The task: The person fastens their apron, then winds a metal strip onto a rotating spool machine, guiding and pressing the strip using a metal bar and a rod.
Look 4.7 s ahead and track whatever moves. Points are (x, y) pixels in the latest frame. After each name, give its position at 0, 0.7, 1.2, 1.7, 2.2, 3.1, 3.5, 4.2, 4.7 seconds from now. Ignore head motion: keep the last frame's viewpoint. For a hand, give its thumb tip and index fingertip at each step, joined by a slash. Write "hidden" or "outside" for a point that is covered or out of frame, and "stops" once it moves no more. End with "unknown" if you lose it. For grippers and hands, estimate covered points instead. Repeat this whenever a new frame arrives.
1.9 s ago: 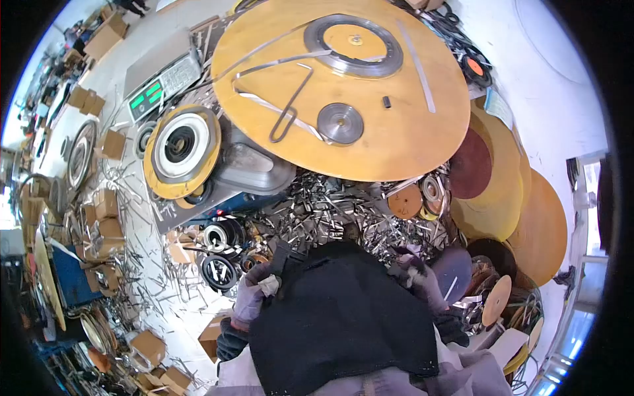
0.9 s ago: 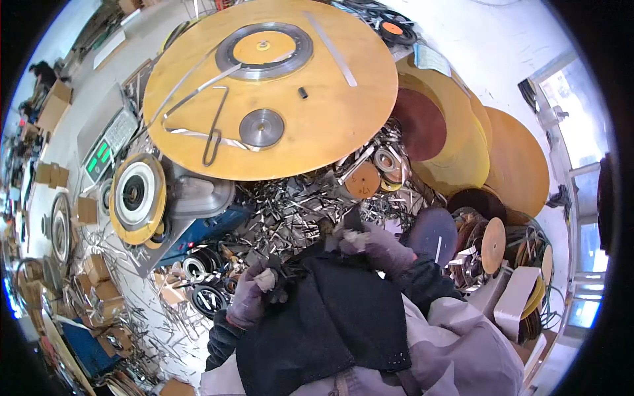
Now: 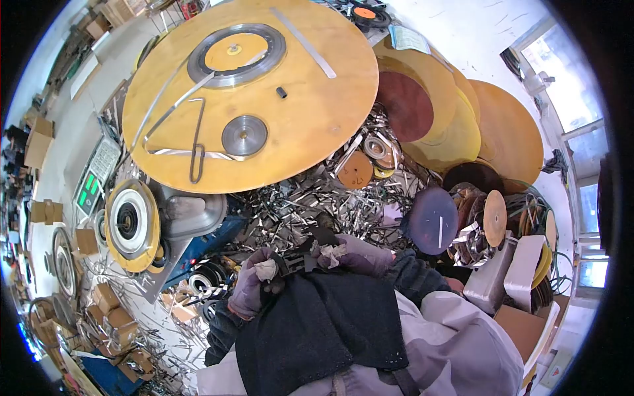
hooked metal rod with loop handle: (196, 142) (196, 142) (196, 142) (196, 142) (197, 138) (189, 177) (201, 179) (212, 173) (213, 147)
left hand: (269, 264)/(278, 258) (280, 255)/(282, 250) (305, 220)/(301, 218) (210, 277)/(199, 275) (203, 169)/(188, 165) (192, 216)/(189, 209) (206, 221)/(203, 213) (212, 211)/(212, 201) (214, 172)/(200, 165)
right hand: (321, 261)/(316, 257) (310, 251)/(306, 247) (331, 212)/(321, 206) (414, 155)/(417, 148) (285, 90)/(290, 81) (246, 135)/(239, 129) (240, 134)/(239, 130) (241, 134)/(238, 131) (242, 120)/(239, 117)

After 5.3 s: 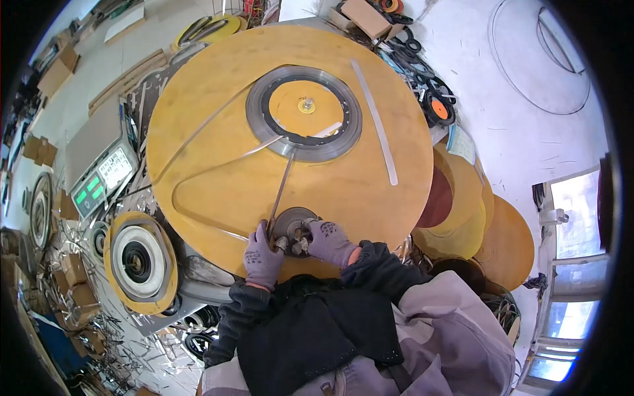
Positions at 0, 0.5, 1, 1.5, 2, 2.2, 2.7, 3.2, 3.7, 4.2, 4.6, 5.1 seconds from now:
hooked metal rod with loop handle: (277, 201) (279, 201) (278, 200) (282, 193) (285, 194) (285, 193) (267, 210) (245, 232) (225, 243) (227, 188) (234, 271) (223, 259)
flat metal bar: (377, 121) (377, 121) (377, 121) (377, 121) (377, 121) (377, 121) (377, 121) (377, 121) (377, 121) (375, 119) (376, 135) (382, 149)
small metal strip coil: (296, 232) (296, 232) (295, 232) (296, 230) (298, 231) (298, 231) (294, 232) (291, 233) (289, 230) (289, 230) (258, 222) (237, 212)
small dark metal bushing: hidden hidden hidden hidden hidden hidden hidden hidden (289, 231) (289, 231) (257, 222) (237, 212)
curled metal strip scrap: hidden hidden (359, 217) (406, 247) (406, 247) (406, 247) (406, 247) hidden hidden hidden hidden hidden
left hand: (281, 242)/(261, 221) (283, 244)/(265, 222) (280, 243)/(263, 222) (284, 235)/(269, 216) (291, 234)/(272, 215) (291, 235)/(272, 215) (265, 250)/(252, 238) (249, 270)/(237, 258) (229, 278)/(219, 267) (216, 228)/(212, 215) (231, 310)/(224, 300) (218, 293)/(214, 286)
right hand: (305, 240)/(307, 229) (304, 241)/(302, 235) (439, 186)/(442, 174) (302, 241)/(295, 229) (306, 251)/(305, 239) (338, 258)/(336, 244) (304, 233)/(300, 225) (289, 236)/(284, 228) (323, 183)/(327, 169) (377, 184)/(383, 175) (366, 197)/(372, 190) (377, 214)/(382, 211)

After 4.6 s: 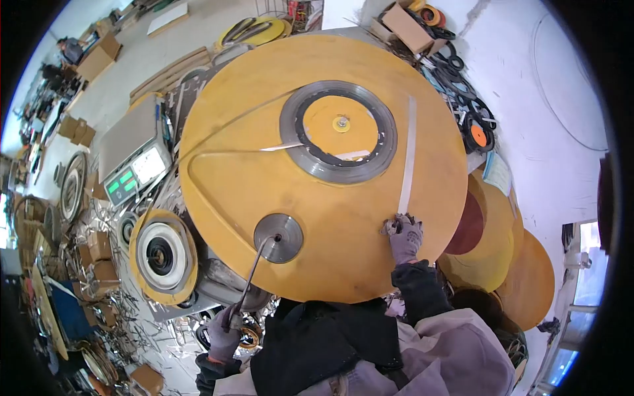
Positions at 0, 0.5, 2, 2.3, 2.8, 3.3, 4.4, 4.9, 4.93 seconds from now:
hooked metal rod with loop handle: (249, 281) (240, 269) (249, 270) (247, 269) (237, 259) (249, 267) hidden (273, 281) (272, 281)
flat metal bar: (409, 160) (414, 176) (313, 20) (330, 19) (405, 118) (392, 153) (325, 21) (309, 12) (309, 13)
small metal strip coil: (278, 238) (260, 225) (266, 231) (264, 231) (254, 220) (269, 229) hidden (294, 248) (293, 249)
small dark metal bushing: (277, 238) (260, 225) (266, 232) (264, 232) (253, 220) (269, 229) hidden (293, 249) (293, 249)
left hand: (239, 317)/(235, 306) (230, 299)/(229, 291) (241, 299)/(239, 293) (239, 298)/(238, 292) (231, 295)/(229, 289) (239, 303)/(240, 292) unknown
right hand: (390, 225)/(398, 218) (399, 244)/(404, 241) (272, 77)/(282, 74) (288, 63)/(298, 65) (419, 158)/(427, 162) (412, 215)/(415, 219) (276, 83)/(279, 84) (280, 56)/(293, 53) (280, 55)/(293, 52)

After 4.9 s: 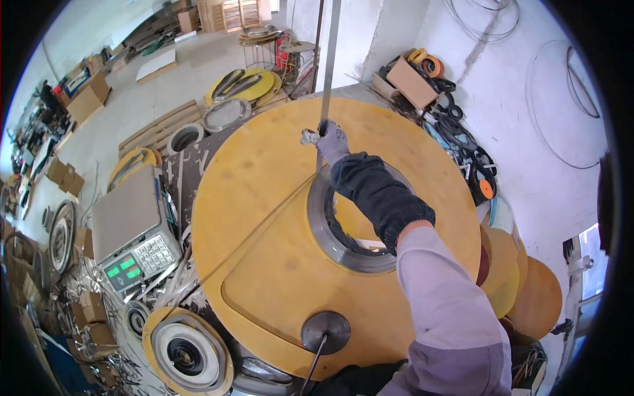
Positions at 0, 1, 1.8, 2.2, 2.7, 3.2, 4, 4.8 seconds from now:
hooked metal rod with loop handle: (312, 368) hidden (291, 366) (272, 350) (299, 360) (295, 359) (295, 348) (297, 349)
flat metal bar: (328, 77) (284, 93) (351, 85) (359, 196) (354, 223) (358, 228) (354, 237) (351, 242)
small metal strip coil: (326, 333) hidden (306, 324) (284, 311) (318, 321) (317, 322) (316, 312) (323, 312)
small dark metal bushing: (326, 334) hidden (306, 325) (283, 310) (318, 322) (317, 322) (316, 312) (323, 311)
right hand: (306, 133)/(318, 129) (283, 150)/(294, 146) (349, 147)/(355, 144) (386, 244)/(383, 234) (386, 274)/(383, 259) (390, 274)/(384, 260) (395, 291)/(389, 271) (399, 295)/(390, 274)

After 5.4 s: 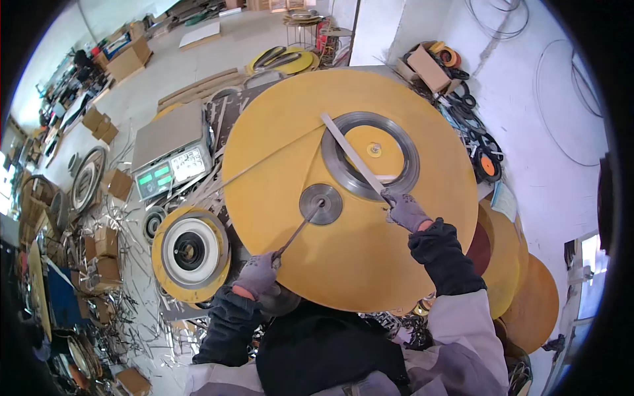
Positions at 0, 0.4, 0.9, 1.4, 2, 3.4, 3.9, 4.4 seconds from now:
hooked metal rod with loop handle: (293, 237) (296, 233) (295, 230) (288, 227) (296, 231) (295, 227) stops
left hand: (278, 261)/(277, 256) (280, 257)/(278, 254) (279, 254)/(277, 251) (274, 248)/(274, 245) (281, 251)/(279, 249) (278, 250)/(277, 246) stops

